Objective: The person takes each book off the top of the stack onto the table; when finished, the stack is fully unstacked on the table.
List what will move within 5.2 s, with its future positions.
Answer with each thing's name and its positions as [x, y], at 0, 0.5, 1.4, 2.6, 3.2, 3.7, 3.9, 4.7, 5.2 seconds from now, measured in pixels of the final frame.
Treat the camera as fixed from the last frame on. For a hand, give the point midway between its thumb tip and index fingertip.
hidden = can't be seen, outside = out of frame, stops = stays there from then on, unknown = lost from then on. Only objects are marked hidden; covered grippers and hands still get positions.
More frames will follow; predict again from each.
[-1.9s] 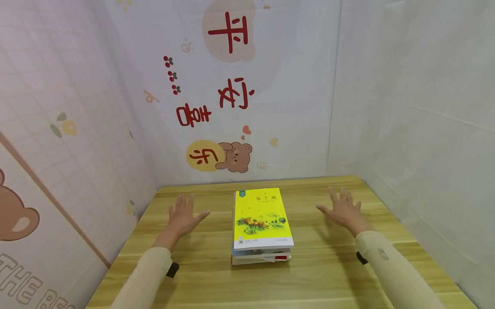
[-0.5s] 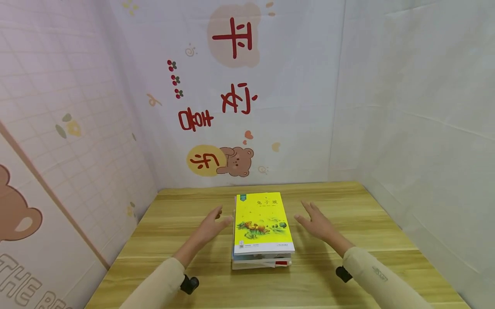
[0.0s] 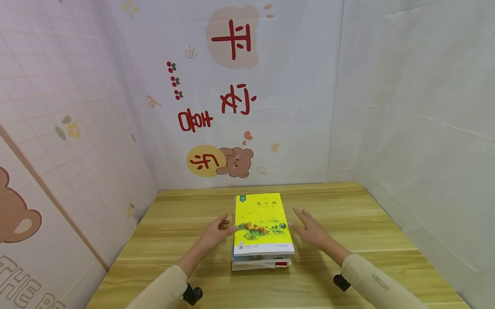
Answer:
yellow book: [262, 223] [262, 223] [259, 222] [247, 224] [243, 220] [210, 203] [197, 202] [180, 209] [179, 211]
left hand: [231, 222] [236, 231] [236, 233] [222, 238] [217, 233] [185, 219] [174, 217] [151, 217] [173, 213]
right hand: [293, 217] [290, 220] [285, 224] [283, 236] stops

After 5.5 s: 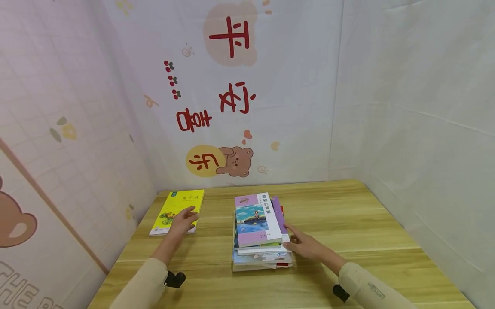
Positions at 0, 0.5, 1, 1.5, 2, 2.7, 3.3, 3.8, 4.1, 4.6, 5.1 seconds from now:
lilac book with whale cover: [257, 219] [257, 219] [257, 219] [256, 218] [253, 217] [248, 219] [239, 214] [212, 192] [211, 202] [218, 206] [217, 208]
left hand: [195, 213] [223, 222] [238, 233] [238, 235] [236, 233] [227, 231] [215, 226] [193, 208] [193, 213] [202, 215] [211, 206]

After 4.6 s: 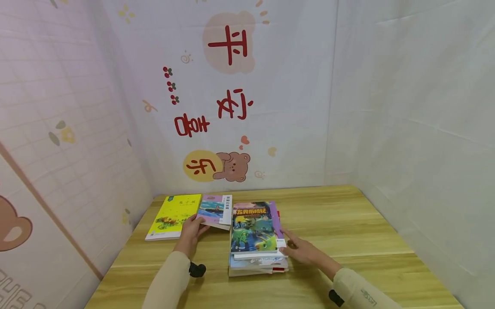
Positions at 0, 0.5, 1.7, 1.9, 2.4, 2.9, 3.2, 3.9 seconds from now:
dark green comic book: [253, 227] [253, 227] [253, 227] [253, 227] [251, 231] [251, 231] [252, 231] [241, 230]
left hand: [199, 219] [208, 210] [226, 231] [228, 235] [234, 241] [235, 242] [235, 242] [221, 241]

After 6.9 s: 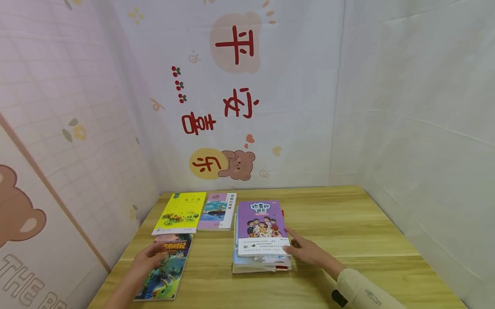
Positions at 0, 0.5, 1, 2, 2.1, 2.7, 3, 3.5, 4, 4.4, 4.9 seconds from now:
purple book with cartoon family: [262, 228] [262, 228] [262, 228] [255, 229] [253, 229] [246, 229] [237, 229] [200, 236] [202, 267] stops
left hand: [164, 249] [205, 237] [233, 237] [233, 240] [232, 240] [223, 239] [213, 238] [174, 251] [174, 282] [178, 283] [178, 273]

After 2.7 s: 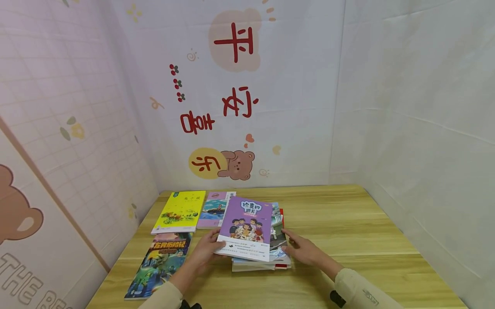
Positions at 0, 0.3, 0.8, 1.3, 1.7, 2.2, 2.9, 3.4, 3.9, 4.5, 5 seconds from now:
purple book with cartoon family: [245, 227] [236, 227] [199, 235] [201, 266] stops
blue fairy tale book with girl: [278, 232] [278, 232] [278, 232] [278, 232] [278, 232] [278, 232] [278, 232] [278, 232] [278, 232] [278, 232] [251, 240]
left hand: [223, 237] [213, 237] [173, 250] [174, 280] [177, 281] [177, 271] [183, 239] [186, 242] [194, 234] [224, 238] [233, 245]

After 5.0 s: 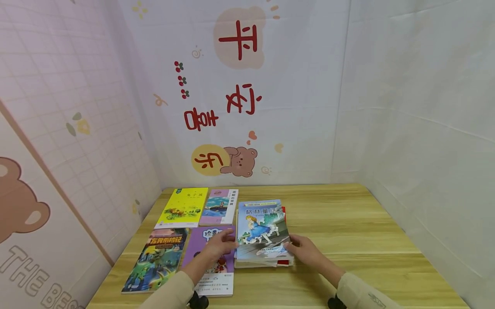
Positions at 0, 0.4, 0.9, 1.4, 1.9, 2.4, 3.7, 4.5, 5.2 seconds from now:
blue fairy tale book with girl: [261, 229] [267, 226] [281, 213] [314, 197] [311, 203] stops
light blue book with field cover: hidden hidden [254, 231] [254, 231] [254, 231] [254, 231] [265, 231] [284, 220] [336, 199]
pink book with colorful picture: hidden hidden [279, 236] [279, 236] [279, 236] [279, 236] [267, 238] [265, 233] [269, 232]
right hand: [285, 242] [287, 236] [303, 220] [337, 207] [331, 207] [306, 212] [283, 242] [302, 226] [353, 208]

